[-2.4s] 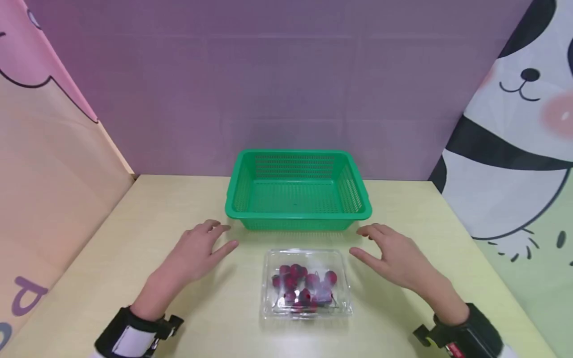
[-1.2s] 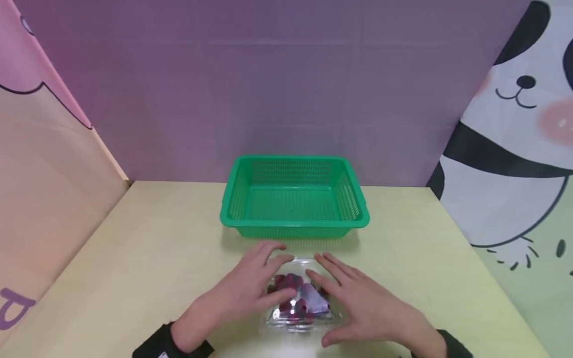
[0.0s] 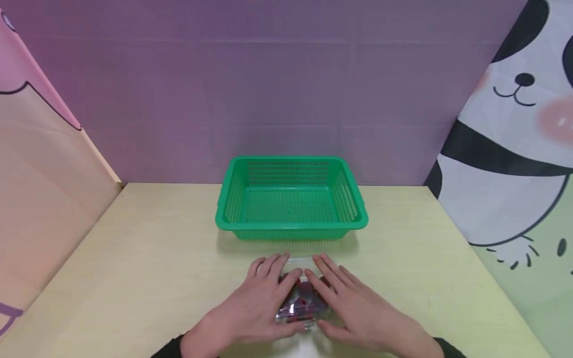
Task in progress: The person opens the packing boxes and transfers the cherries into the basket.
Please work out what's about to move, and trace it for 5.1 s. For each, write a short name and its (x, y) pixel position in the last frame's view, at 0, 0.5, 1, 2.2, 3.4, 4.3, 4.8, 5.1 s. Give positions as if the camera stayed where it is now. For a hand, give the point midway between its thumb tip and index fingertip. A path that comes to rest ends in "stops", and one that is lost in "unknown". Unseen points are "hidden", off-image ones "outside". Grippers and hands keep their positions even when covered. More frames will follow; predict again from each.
left hand: (304, 297) (308, 291) (305, 290) (305, 284) (305, 283) (305, 282) (304, 279) (305, 273)
right hand: (311, 297) (322, 283) (326, 277) stops

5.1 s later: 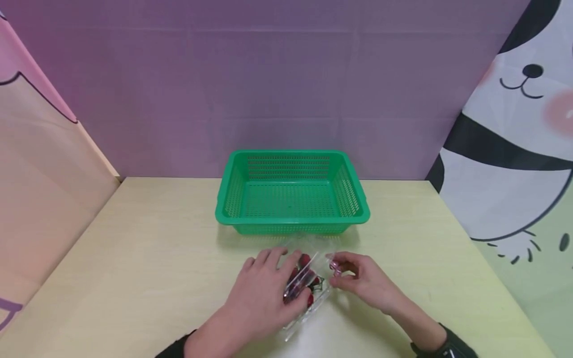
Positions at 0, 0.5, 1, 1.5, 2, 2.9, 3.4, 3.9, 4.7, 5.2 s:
left hand: (306, 270) (305, 262) (298, 252) (290, 248) (284, 244) (268, 243) (252, 249) (233, 256) (219, 284) (221, 290)
right hand: (330, 270) (331, 267) (332, 267) (333, 264) (335, 257) (335, 255) (334, 254) (332, 252) stops

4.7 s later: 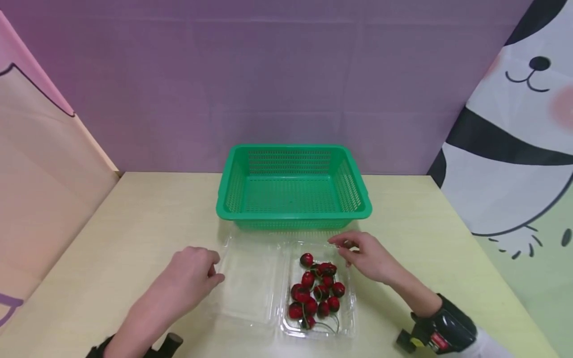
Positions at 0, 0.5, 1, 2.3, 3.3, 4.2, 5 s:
pair of red cherries: (327, 270) (327, 270) (327, 270) hidden (323, 264) (328, 255) (333, 235)
left hand: (221, 280) (223, 286) (224, 273) (230, 273) (251, 269) (260, 263) (291, 274)
right hand: (336, 246) (334, 244) (332, 242) (318, 268) (319, 260) (325, 245) (329, 225)

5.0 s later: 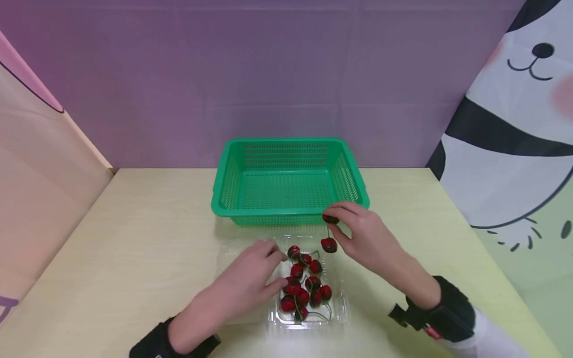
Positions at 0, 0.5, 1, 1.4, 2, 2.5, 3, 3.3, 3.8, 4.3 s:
pair of red cherries: (329, 232) (329, 218) (333, 207) (337, 198) (340, 189) (340, 189) (340, 191) (341, 191) (316, 205) (316, 205)
left hand: (287, 271) (294, 283) stops
right hand: (326, 221) (326, 208) (332, 195) (335, 186) (340, 177) (340, 176) (340, 180) stops

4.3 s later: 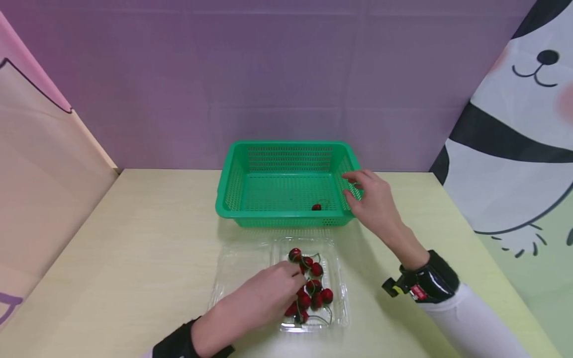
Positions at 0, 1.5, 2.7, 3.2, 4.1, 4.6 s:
pair of red cherries: (293, 302) (296, 282) (285, 238) (281, 220) (269, 199) (262, 195)
left hand: (299, 289) (303, 268) (288, 228) (280, 211) (266, 191) (260, 187)
right hand: (346, 184) (338, 203) (317, 260) (311, 269) (306, 277) (305, 282)

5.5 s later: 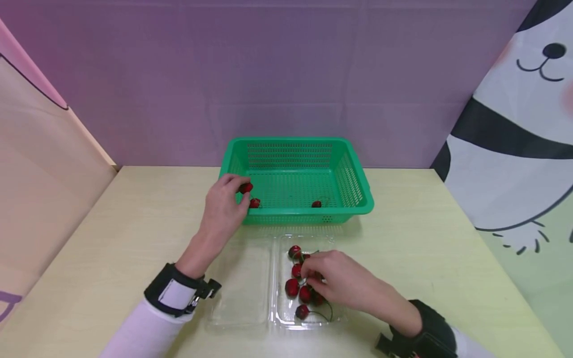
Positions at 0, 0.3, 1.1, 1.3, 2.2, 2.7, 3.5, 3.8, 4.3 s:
pair of red cherries: (299, 290) (299, 289) (299, 288) (299, 287) (304, 276) (312, 261) (325, 239) (329, 231) (333, 210)
left hand: (251, 187) (250, 188) (253, 191) (255, 191) (263, 192) (269, 196) (287, 210) (294, 221) (304, 236)
right hand: (308, 281) (308, 282) (307, 280) (307, 280) (313, 271) (324, 254) (340, 234) (345, 228) (354, 209)

